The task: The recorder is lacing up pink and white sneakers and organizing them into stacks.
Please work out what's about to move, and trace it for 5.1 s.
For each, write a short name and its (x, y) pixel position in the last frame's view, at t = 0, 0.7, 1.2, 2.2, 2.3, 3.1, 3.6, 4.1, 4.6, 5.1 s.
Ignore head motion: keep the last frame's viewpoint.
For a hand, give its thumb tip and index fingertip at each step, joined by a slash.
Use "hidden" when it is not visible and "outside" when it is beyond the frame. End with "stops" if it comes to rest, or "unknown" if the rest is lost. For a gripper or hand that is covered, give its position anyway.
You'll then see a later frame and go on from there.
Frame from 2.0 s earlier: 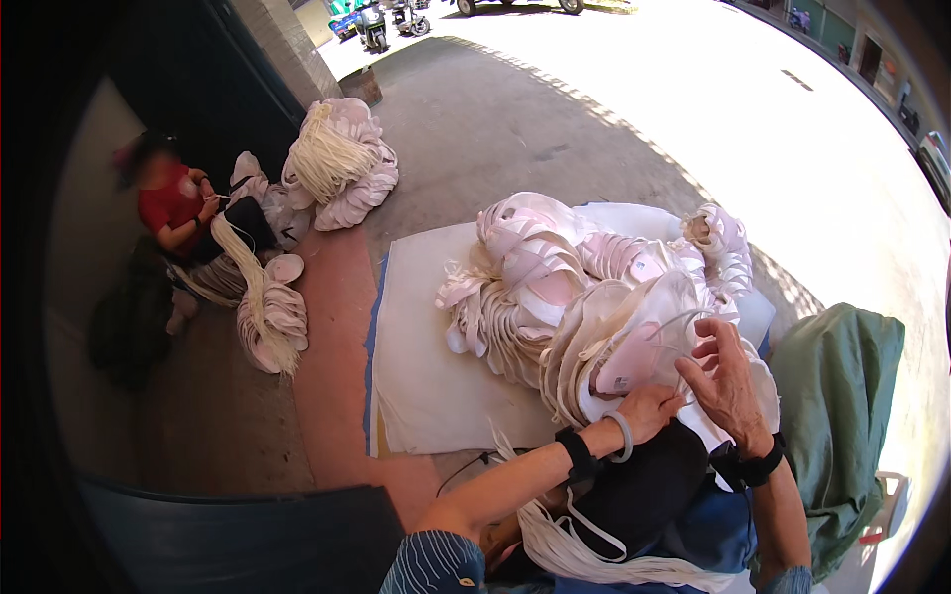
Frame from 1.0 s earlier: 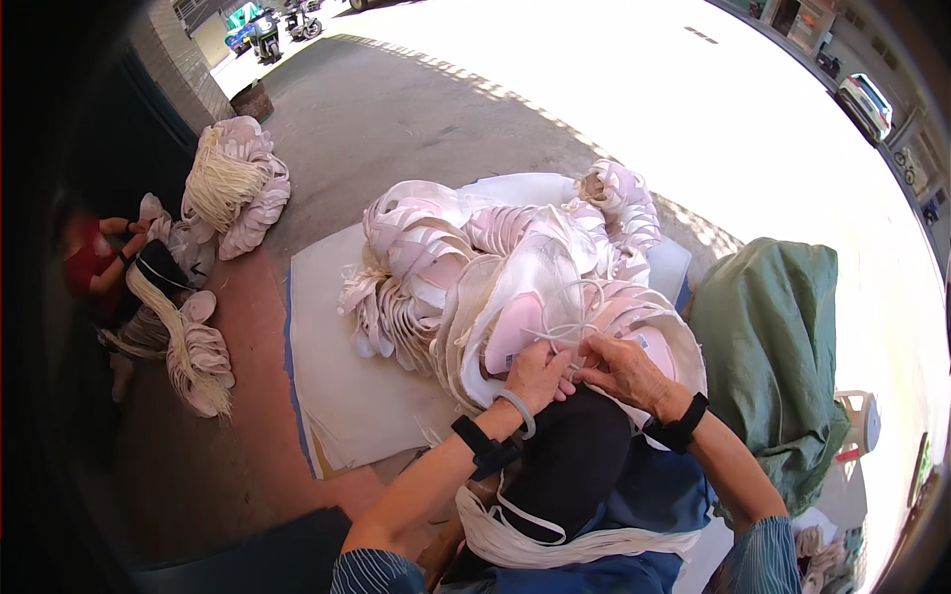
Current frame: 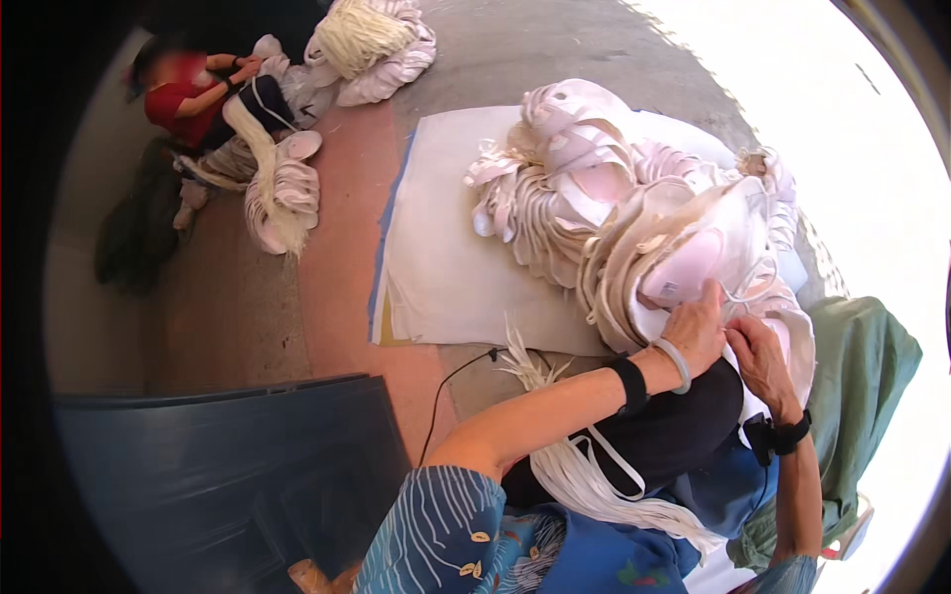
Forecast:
tied bundle of pink sneaker uppers: (695, 270) (708, 280) (712, 279) (707, 276) (703, 272) (702, 272) (691, 276) (692, 269) (676, 272) (673, 270)
white shoelace: (746, 293) (734, 316) (735, 318) (724, 328) (722, 326) (721, 327) (734, 320) stops
left hand: (706, 322)/(703, 293) (698, 343)/(694, 334) (688, 343)/(684, 337) (684, 325)/(683, 329) (689, 323)/(687, 329) (641, 325)/(643, 326) (436, 342)/(439, 344) (443, 352)/(445, 356) (453, 348)/(449, 352) (436, 335)/(439, 341)
right hand: (722, 331)/(723, 331) (709, 329)/(701, 349) (710, 331)/(700, 341) (717, 342)/(720, 355) (717, 342)/(720, 355) (739, 342)/(745, 332) (698, 372)/(720, 332) (702, 356)/(713, 326) (708, 363)/(713, 317) (706, 357)/(706, 326)

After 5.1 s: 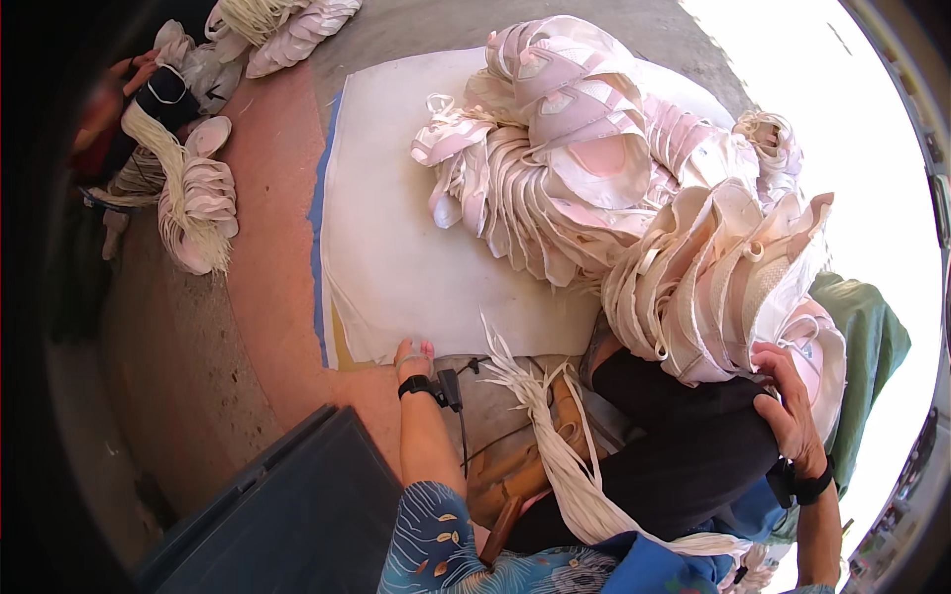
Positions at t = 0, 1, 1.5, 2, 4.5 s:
tied bundle of pink sneaker uppers: (721, 290) (757, 305) stops
white ground sheet: (404, 245) (412, 291) (414, 299) (407, 305) (421, 297)
left hand: (401, 338)/(404, 342) (430, 388)/(418, 394) (433, 406)/(416, 417) (414, 399)/(399, 393) (506, 377)/(505, 375)

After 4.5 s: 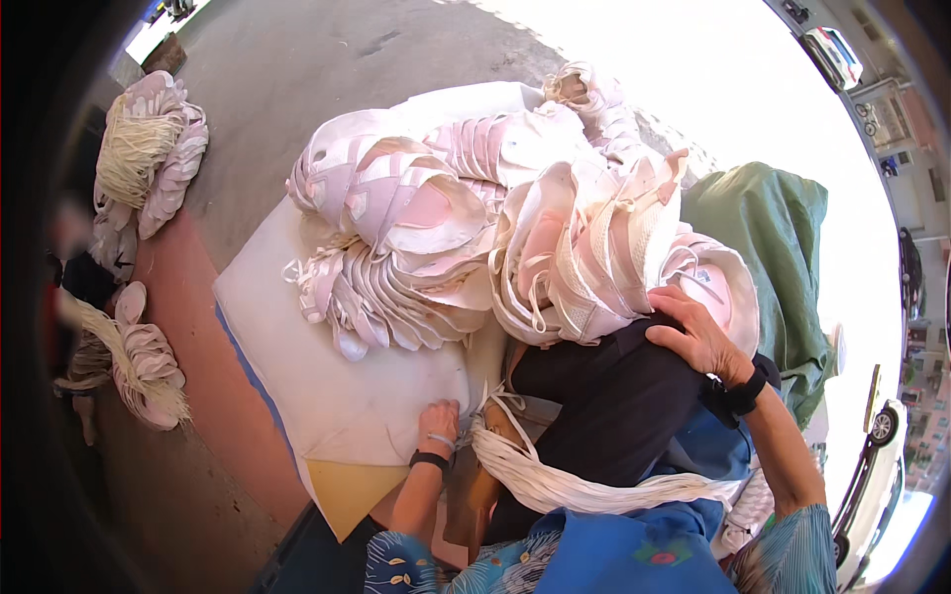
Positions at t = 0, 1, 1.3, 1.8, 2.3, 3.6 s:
tied bundle of pink sneaker uppers: (609, 260) (608, 261) (607, 257) (615, 237) (620, 138) (509, 170)
white shoelace: (687, 273) (687, 273) (687, 273) hidden hidden (498, 198)
white ground sheet: (339, 379) (311, 365) stops
stack of pink sneaker uppers: (383, 300) (378, 296) (378, 301) (414, 320) (418, 332) (399, 333)
left hand: (452, 414)/(451, 413) (450, 305)/(435, 270) (458, 330)/(448, 309) (486, 348)/(478, 351) (487, 356)/(484, 354) (542, 334)/(523, 311)
right hand: (652, 336)/(647, 305) (627, 323)/(625, 300) (637, 297)/(638, 298) (712, 211)/(692, 239) (777, 57)/(737, 87) (482, 269)/(515, 264)

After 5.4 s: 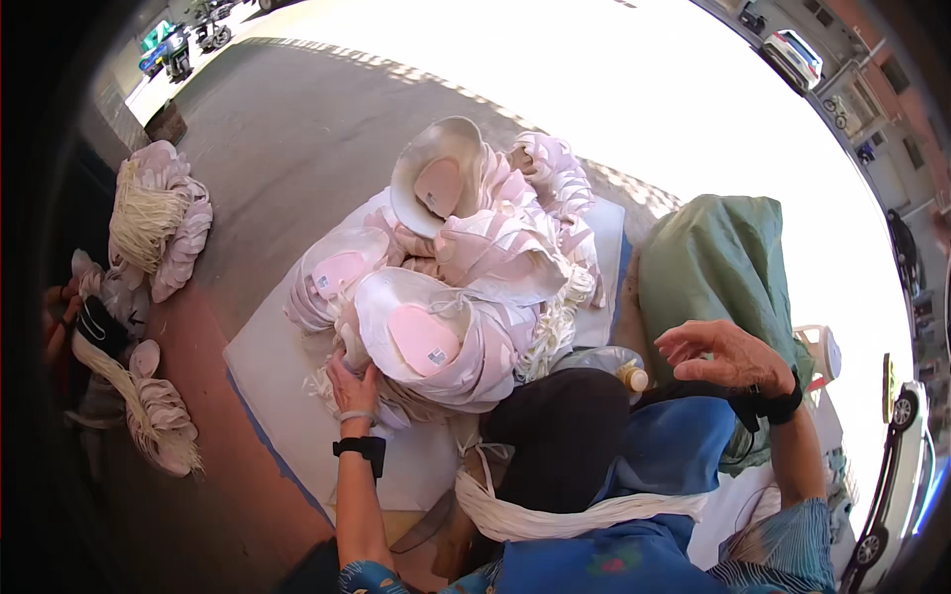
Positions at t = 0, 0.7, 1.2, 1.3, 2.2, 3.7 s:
tied bundle of pink sneaker uppers: (453, 282) (452, 254) (454, 245) (460, 241) (615, 261) (615, 261)
green woven sack: (716, 282) (716, 282) (716, 282) (716, 282) (716, 282) (759, 352)
left hand: (371, 364)/(340, 350) (460, 389)/(473, 335) (425, 358)/(424, 296) (427, 355)/(427, 295) (553, 414)/(538, 364) (679, 306)/(677, 305)
right hand: (678, 371)/(662, 346) (698, 586)/(687, 581) (723, 456)/(734, 435) (724, 451)/(736, 430) (785, 427)/(798, 426) (734, 354)/(724, 349)

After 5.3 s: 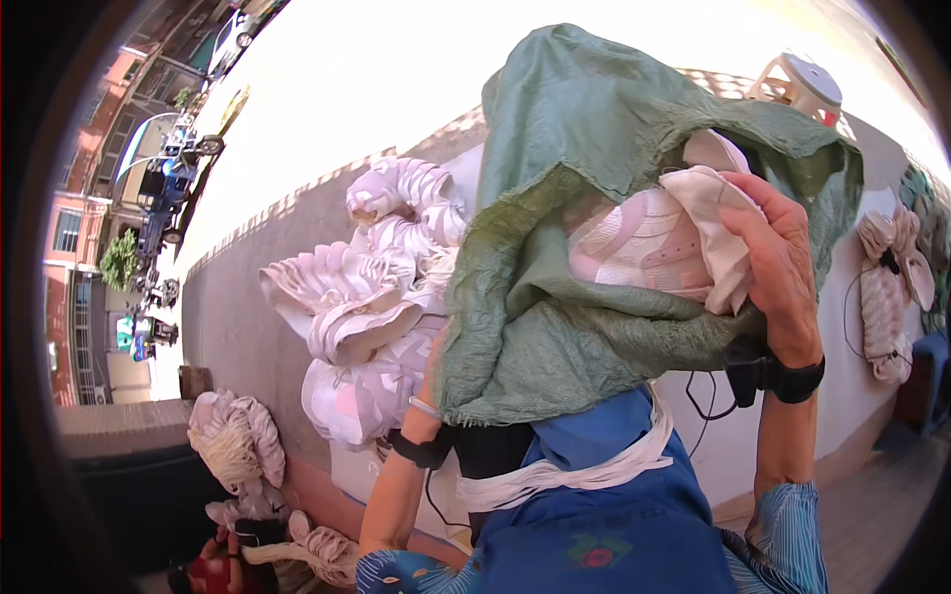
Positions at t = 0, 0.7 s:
nested bundle of pink and white sneaker uppers: (669, 238) (668, 209)
left hand: (454, 353)/(458, 331) (538, 366)/(527, 328)
right hand: (721, 210)/(699, 183) (796, 136)/(769, 91)

